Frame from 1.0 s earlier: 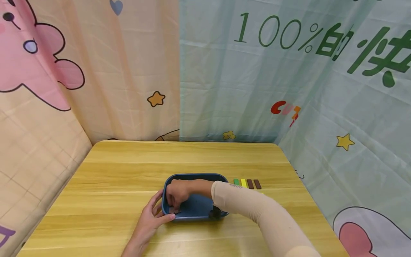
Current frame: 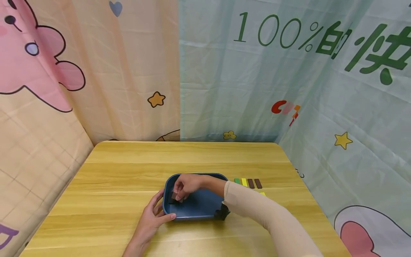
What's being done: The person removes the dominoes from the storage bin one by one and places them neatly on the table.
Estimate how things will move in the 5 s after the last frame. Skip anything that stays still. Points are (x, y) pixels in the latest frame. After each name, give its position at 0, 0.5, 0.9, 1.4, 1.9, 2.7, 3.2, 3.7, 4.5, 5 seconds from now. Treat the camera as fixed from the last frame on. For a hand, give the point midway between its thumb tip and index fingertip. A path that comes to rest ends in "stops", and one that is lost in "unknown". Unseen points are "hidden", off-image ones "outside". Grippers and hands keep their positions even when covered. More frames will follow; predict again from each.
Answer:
brown domino: (175, 196) (179, 191) (189, 183) (209, 185) (230, 194) (244, 210) (242, 212) stops
right hand: (174, 199) (175, 191) (187, 185) (207, 185) (227, 194) (241, 211) (241, 213) (241, 213) (235, 195) (210, 188)

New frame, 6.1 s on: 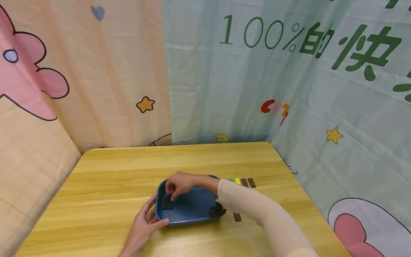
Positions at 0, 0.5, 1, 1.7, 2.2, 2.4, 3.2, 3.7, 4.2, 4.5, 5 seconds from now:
black domino: (170, 203) (170, 203) (171, 202) (175, 194) (181, 190) (186, 187) (211, 183) (230, 192) (242, 200) (246, 207) (247, 213)
right hand: (168, 199) (169, 205) (167, 203) (171, 196) (176, 192) (181, 189) (207, 184) (227, 191) (239, 199) (243, 206) (244, 212)

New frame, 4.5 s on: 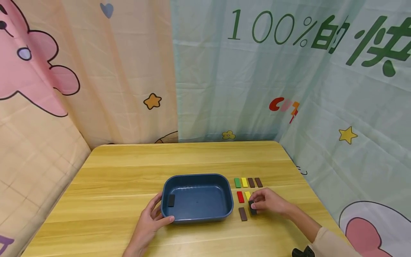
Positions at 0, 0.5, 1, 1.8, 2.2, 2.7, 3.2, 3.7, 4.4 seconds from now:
right hand: (249, 206) (250, 212) (250, 213) (250, 206) (244, 200) (229, 192) (209, 187) (190, 187) (175, 196)

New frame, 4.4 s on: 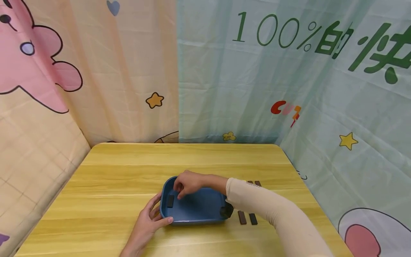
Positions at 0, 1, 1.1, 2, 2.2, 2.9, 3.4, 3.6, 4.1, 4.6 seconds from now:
black domino: (170, 201) (170, 202) (170, 202) (174, 190) (179, 189) (194, 185) (207, 182) (212, 182) (222, 183) (234, 187)
right hand: (174, 196) (168, 201) (167, 200) (171, 194) (175, 191) (189, 185) (203, 182) (207, 182) (218, 181) (232, 185)

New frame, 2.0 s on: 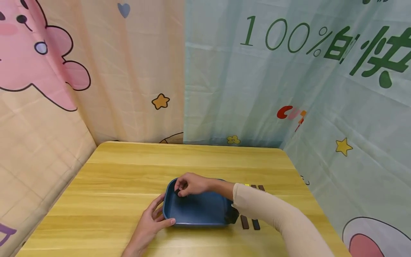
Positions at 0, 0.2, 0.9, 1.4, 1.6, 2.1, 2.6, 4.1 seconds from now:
black domino: (178, 192) (183, 191) (198, 187) (211, 185) (215, 185) (226, 186) (237, 192) (265, 221)
right hand: (175, 195) (178, 193) (192, 188) (206, 184) (210, 184) (222, 184) (235, 189) (262, 218)

